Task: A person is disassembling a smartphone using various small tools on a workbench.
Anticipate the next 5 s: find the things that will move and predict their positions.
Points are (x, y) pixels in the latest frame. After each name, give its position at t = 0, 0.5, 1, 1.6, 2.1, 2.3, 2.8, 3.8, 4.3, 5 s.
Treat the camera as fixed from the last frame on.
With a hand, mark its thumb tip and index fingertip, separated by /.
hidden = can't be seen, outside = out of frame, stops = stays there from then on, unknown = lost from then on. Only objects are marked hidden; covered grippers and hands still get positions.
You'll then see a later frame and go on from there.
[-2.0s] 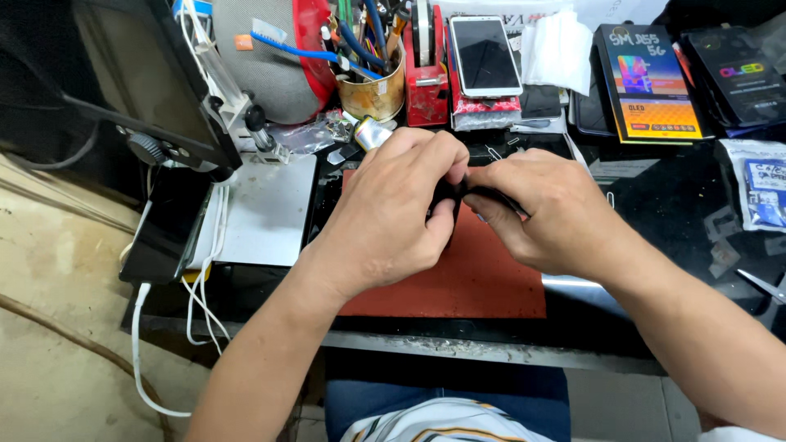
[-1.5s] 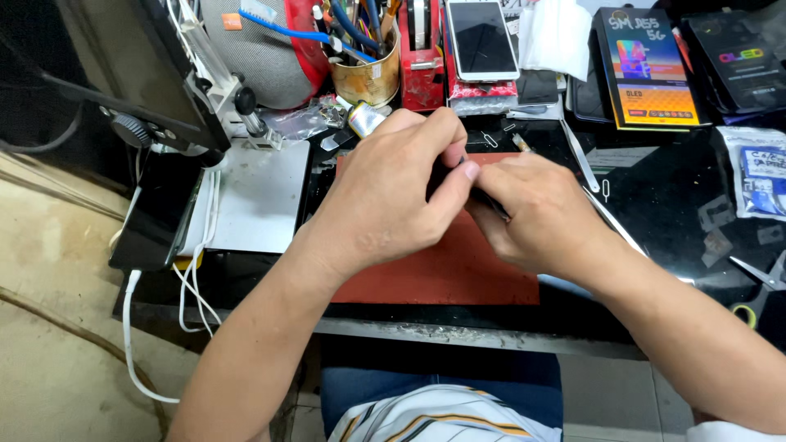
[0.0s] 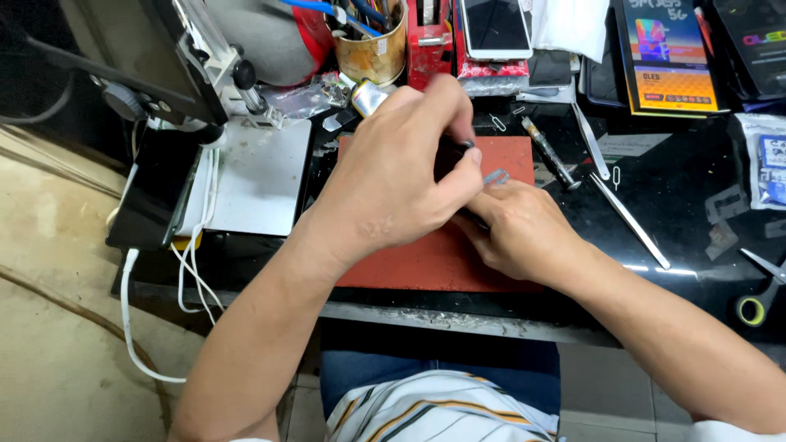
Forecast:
dark gray smartphone: (450, 160) (440, 122) (464, 117) (477, 124) (478, 130) (470, 126) (462, 100) (435, 102) (441, 110) (460, 139)
black patterned pry card: (473, 219) (486, 193) (488, 197) (480, 197) (476, 214) (468, 222) (477, 229) (523, 189) stops
left hand: (469, 157)/(457, 141) (437, 129)/(426, 121) (448, 116)/(445, 113) (462, 121)/(461, 115) (460, 126)/(461, 122) (451, 125)/(452, 120) (437, 108)/(437, 102) (395, 121)/(427, 93) (403, 129)/(434, 92) (426, 165)/(467, 127)
right hand: (461, 216)/(463, 209) (459, 194)/(451, 194) (456, 195)/(450, 201) (457, 201)/(454, 220) (460, 211)/(454, 225) (453, 216)/(444, 226) (456, 231)/(449, 240) (474, 190)/(474, 133) (474, 191)/(476, 145) (469, 182)/(478, 171)

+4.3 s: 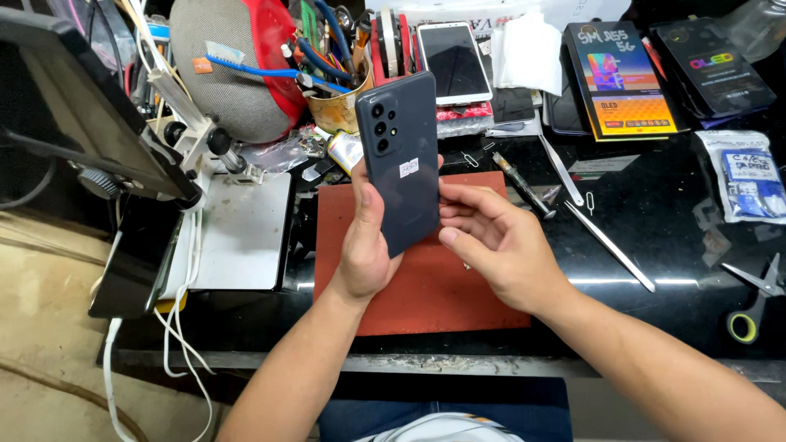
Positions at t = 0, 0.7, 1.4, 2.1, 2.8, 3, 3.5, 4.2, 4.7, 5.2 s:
dark gray smartphone: (403, 165) (427, 186) (407, 193) (394, 191) (394, 193) (390, 192) (384, 183) (395, 238) (390, 248) (401, 247)
black patterned pry card: (467, 252) (467, 252) (467, 252) (467, 252) (467, 252) (467, 252) (467, 252) (467, 252) (438, 239) (471, 228)
left hand: (365, 187)/(393, 149) (396, 215)/(431, 176) (376, 199)/(457, 211) (355, 192)/(437, 197) (349, 193)/(438, 194) (349, 196)/(432, 191) (341, 193)/(422, 167) (389, 243)/(382, 203) (442, 264)/(444, 236) (444, 254)/(443, 245)
right hand: (445, 236)/(442, 191) (441, 225)/(450, 213) (447, 240)/(440, 233) (442, 248)/(437, 243) (430, 248)/(442, 243) (433, 244)/(442, 240) (442, 237)/(450, 230) (458, 240)/(459, 239) (459, 254)/(461, 245) (472, 233)/(481, 187)

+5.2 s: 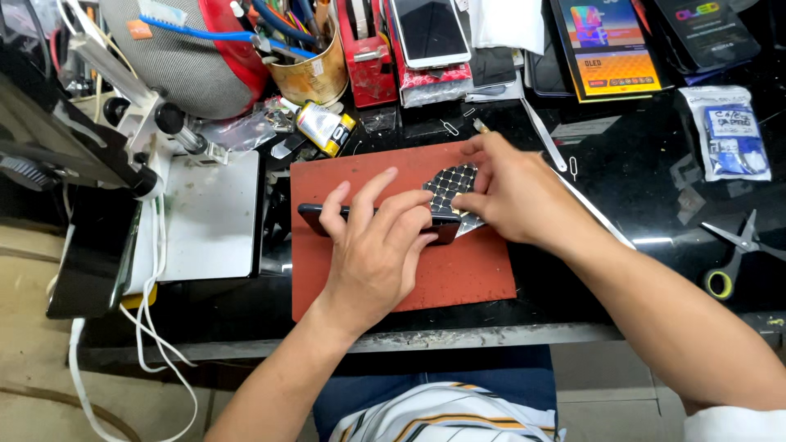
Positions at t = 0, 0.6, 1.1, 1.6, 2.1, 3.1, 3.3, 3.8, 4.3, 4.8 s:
dark gray smartphone: (381, 222) (379, 225) (377, 223) (377, 225) (379, 223) (378, 221) (377, 220) (376, 207) (373, 209) (362, 194)
black patterned pry card: (453, 199) (494, 152) (496, 223) (489, 235) (484, 241) (484, 239) (478, 240) (475, 219) (473, 231) (466, 231)
left hand: (426, 227)/(426, 218) (422, 228)/(424, 233) (423, 223)/(425, 232) (421, 225)/(426, 231) (419, 226)/(423, 235) (423, 229)/(421, 230) (422, 230)/(420, 229) (430, 265)/(410, 183) (426, 246)/(408, 185) (424, 214)/(371, 159)
right hand: (456, 204)/(463, 154) (486, 166)/(506, 156) (474, 225)/(463, 216) (473, 231)/(467, 224) (472, 233)/(467, 228) (466, 235)/(456, 226) (464, 238)/(455, 227) (456, 225)/(463, 233) (448, 233)/(467, 242) (445, 224)/(442, 224)

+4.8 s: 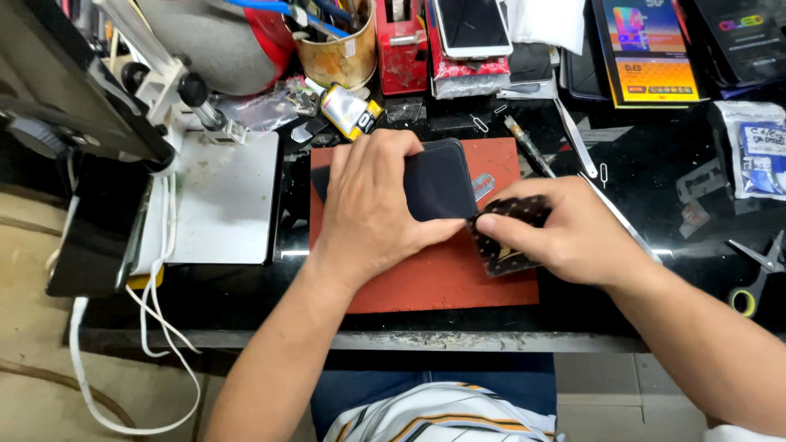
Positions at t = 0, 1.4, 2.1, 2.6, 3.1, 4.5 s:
dark gray smartphone: (399, 187) (402, 201) (376, 188) (348, 184) (342, 184) (338, 180)
black patterned pry card: (510, 233) hidden (529, 188) (447, 191) (431, 187) (402, 222)
left hand: (460, 212)/(414, 150) (386, 183)/(370, 186) (335, 169)/(363, 167) (292, 178)/(332, 156) (284, 187)/(327, 154) (284, 197)/(329, 139)
right hand: (481, 223)/(476, 224) (470, 208)/(472, 217) (498, 180)/(498, 172) (414, 187)/(413, 191) (397, 187)/(396, 176) (391, 226)/(386, 216)

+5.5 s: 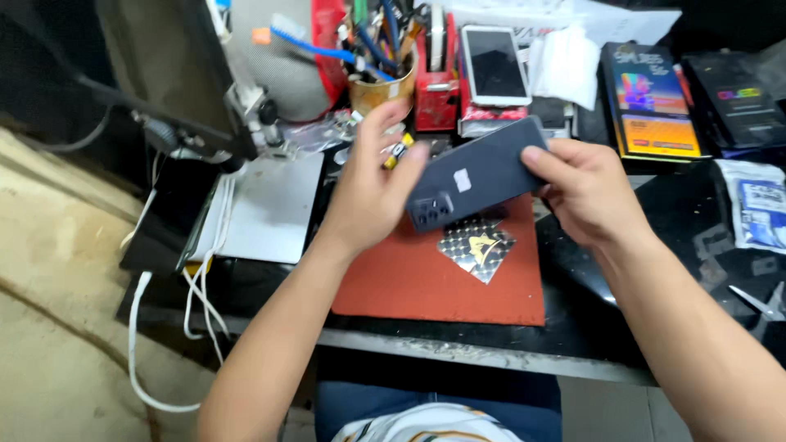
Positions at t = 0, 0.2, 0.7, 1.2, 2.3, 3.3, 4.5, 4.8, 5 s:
dark gray smartphone: (476, 174) (492, 136) (444, 174) (449, 194) (444, 195) (447, 198) (445, 203) stops
left hand: (418, 150)/(402, 107) (469, 224)/(394, 111) (448, 180)/(374, 108) (462, 199)/(404, 116) (447, 186)/(404, 115) (453, 193)/(415, 119) (447, 192)/(423, 121) stops
right hand: (527, 153)/(518, 162) (561, 143)/(541, 143) (503, 216)/(496, 195) (475, 196)/(442, 150) (458, 189)/(431, 143) (462, 194)/(430, 136) (467, 182)/(428, 138) stops

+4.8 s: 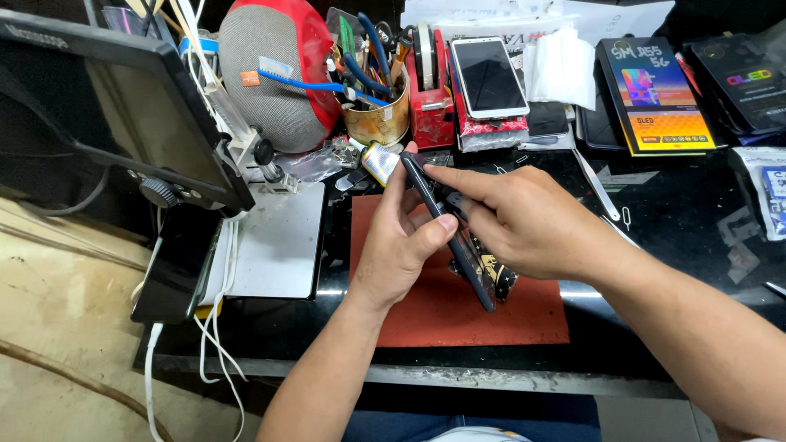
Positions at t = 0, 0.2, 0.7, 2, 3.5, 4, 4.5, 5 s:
dark gray smartphone: (450, 231) (449, 231) (450, 229) (451, 234) (447, 233) (445, 234) (446, 243) (444, 248)
left hand: (450, 220)/(419, 146) (449, 219)/(418, 145) (456, 219)/(420, 145) (449, 224)/(423, 146) (447, 221)/(440, 156) (448, 222)/(438, 153) (448, 229)/(446, 166) (450, 231)/(449, 174)
right hand: (468, 205)/(425, 167) (468, 205)/(425, 167) (462, 217)/(422, 159) (482, 204)/(418, 161) (470, 203)/(417, 152) (457, 209)/(416, 154) (490, 198)/(426, 160) (516, 198)/(435, 165)

